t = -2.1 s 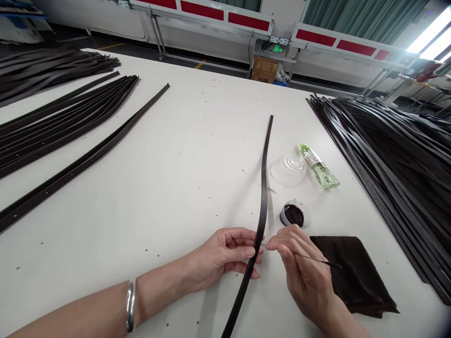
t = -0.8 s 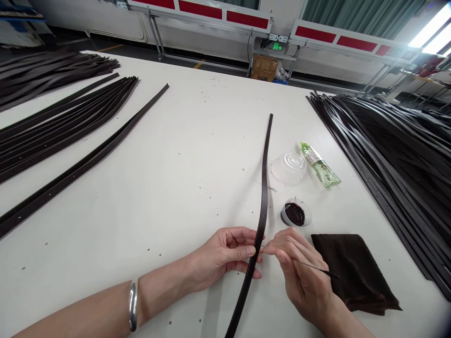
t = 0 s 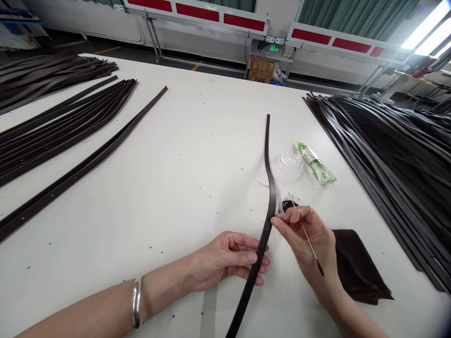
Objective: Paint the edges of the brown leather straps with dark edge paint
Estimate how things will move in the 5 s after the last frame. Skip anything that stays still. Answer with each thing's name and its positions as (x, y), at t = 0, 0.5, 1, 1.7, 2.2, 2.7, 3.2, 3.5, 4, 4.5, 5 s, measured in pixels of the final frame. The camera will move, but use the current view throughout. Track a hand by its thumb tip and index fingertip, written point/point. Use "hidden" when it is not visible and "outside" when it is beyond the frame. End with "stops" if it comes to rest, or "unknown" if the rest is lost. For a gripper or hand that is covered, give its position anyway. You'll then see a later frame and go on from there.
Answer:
dark brown leather strap: (271, 210) (261, 201) (263, 198) (262, 203) (261, 204) (262, 204) (262, 203) (262, 204) (261, 203) (259, 204) (263, 206)
thin metal paint applicator: (307, 236) (324, 203) (307, 201) (315, 229) (296, 249) (299, 253) (298, 255) (298, 256) (299, 256) (294, 240) (308, 216)
left hand: (260, 258)/(266, 252) (257, 247)/(260, 241) (258, 245)/(262, 240) (258, 244)/(261, 238) (259, 247)/(259, 239) (259, 247)/(261, 241) (258, 247)/(263, 239) (258, 247)/(265, 237) (258, 246)/(265, 236) (256, 242)/(261, 236) (257, 254)/(260, 245)
right hand: (274, 222)/(288, 223) (314, 200)/(301, 208) (298, 201)/(292, 213) (307, 225)/(290, 238) (286, 246)/(272, 253) (283, 246)/(267, 252) (280, 247)/(265, 253) (280, 247)/(264, 252) (281, 248)/(264, 252) (276, 232)/(281, 233) (294, 205)/(292, 196)

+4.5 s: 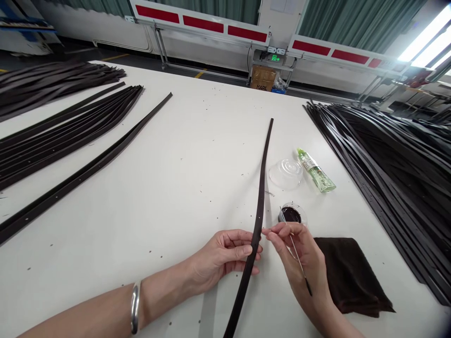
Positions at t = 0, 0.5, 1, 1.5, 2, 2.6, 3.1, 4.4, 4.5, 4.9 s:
dark brown leather strap: (260, 210) (264, 212) (266, 202) (265, 203) stops
thin metal paint applicator: (295, 248) (308, 224) (315, 210) (308, 209) (319, 228) (301, 257) (301, 260) (298, 265) (298, 262) (307, 259)
left hand: (256, 249)/(261, 242) (257, 260)/(260, 251) (258, 252)/(262, 247) (258, 251)/(262, 247) (259, 250)/(260, 244) (260, 255)/(261, 250) (260, 254)/(261, 250) (260, 254)/(265, 248) (261, 254)/(265, 248) (258, 252)/(262, 246)
right hand: (276, 239)/(281, 240) (294, 212)/(292, 203) (306, 207)/(300, 220) (301, 207)/(296, 221) (318, 223)/(300, 237) (288, 252)/(274, 259) (283, 251)/(268, 258) (280, 255)/(263, 258) (280, 254)/(264, 257) (300, 254)/(278, 254)

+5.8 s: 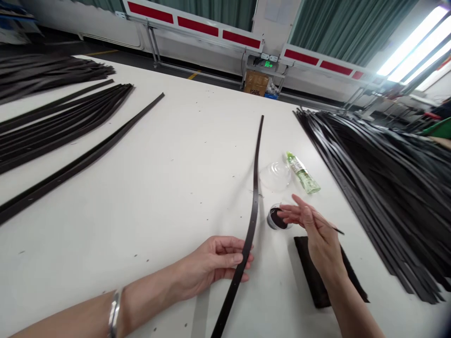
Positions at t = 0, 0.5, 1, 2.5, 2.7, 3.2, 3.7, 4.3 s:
thin metal paint applicator: (310, 217) (295, 210) (301, 210) (285, 258) (284, 260) (284, 260) (284, 259) (279, 247)
right hand: (302, 210)/(289, 201) (288, 209)/(283, 222) (294, 207)/(286, 220) (270, 251)/(256, 259) (270, 253)/(256, 262) (269, 254)/(253, 260) (270, 255)/(254, 261) (262, 239)/(268, 239)

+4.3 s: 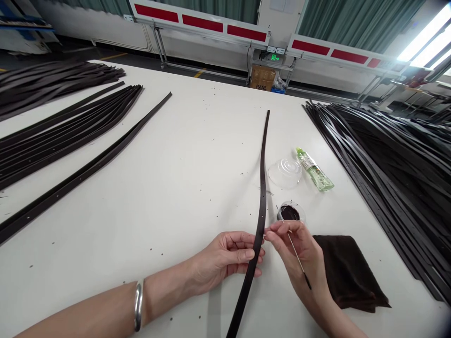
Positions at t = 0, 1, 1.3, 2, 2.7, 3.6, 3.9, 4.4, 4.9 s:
thin metal paint applicator: (293, 246) (308, 206) (305, 206) (309, 242) (301, 253) (299, 254) (298, 256) (299, 259) (298, 249)
right hand: (275, 236)/(281, 237) (301, 205)/(297, 219) (297, 206)/(294, 219) (303, 237)/(287, 250) (287, 247)/(274, 257) (282, 248)/(268, 255) (282, 248)/(267, 255) (283, 249)/(266, 254) (283, 243)/(271, 253)

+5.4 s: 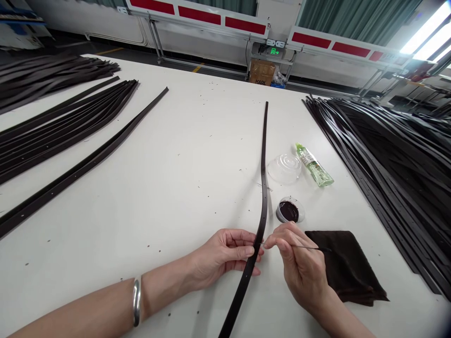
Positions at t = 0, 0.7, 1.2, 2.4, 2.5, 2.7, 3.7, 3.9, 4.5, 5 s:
dark brown leather strap: (264, 190) (261, 189) (261, 189) (266, 191) (265, 191) (263, 190) (263, 181) (263, 181) (256, 184) (258, 183)
thin metal paint applicator: (296, 246) (280, 241) (299, 281) (289, 228) (288, 223) (322, 220) (304, 201) (309, 202) (302, 243) (296, 248)
left hand: (258, 251)/(263, 245) (252, 245)/(259, 238) (254, 247)/(258, 239) (250, 254)/(259, 249) (250, 257)/(259, 249) (250, 254)/(256, 246) (253, 252)/(259, 241) (253, 253)/(258, 242) (254, 250)/(258, 238) (255, 250)/(257, 238)
right hand: (282, 240)/(270, 251) (287, 258)/(273, 253) (290, 264)/(270, 251) (264, 215)/(270, 218) (269, 211)/(273, 212) (320, 210)/(302, 195) (297, 201)/(293, 214) (302, 201)/(296, 213) (296, 240)/(279, 249) (286, 245)/(271, 251)

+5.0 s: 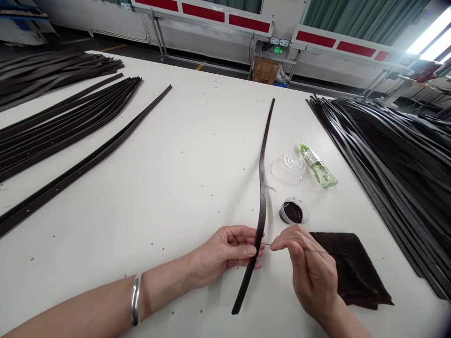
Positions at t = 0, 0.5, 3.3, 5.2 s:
dark brown leather strap: (263, 183) (263, 183) (167, 271) outside
thin metal paint applicator: (303, 250) (302, 252) (240, 151) hidden
right hand: (292, 246)/(277, 252) (287, 247)/(275, 253) (223, 144)/(222, 145) unknown

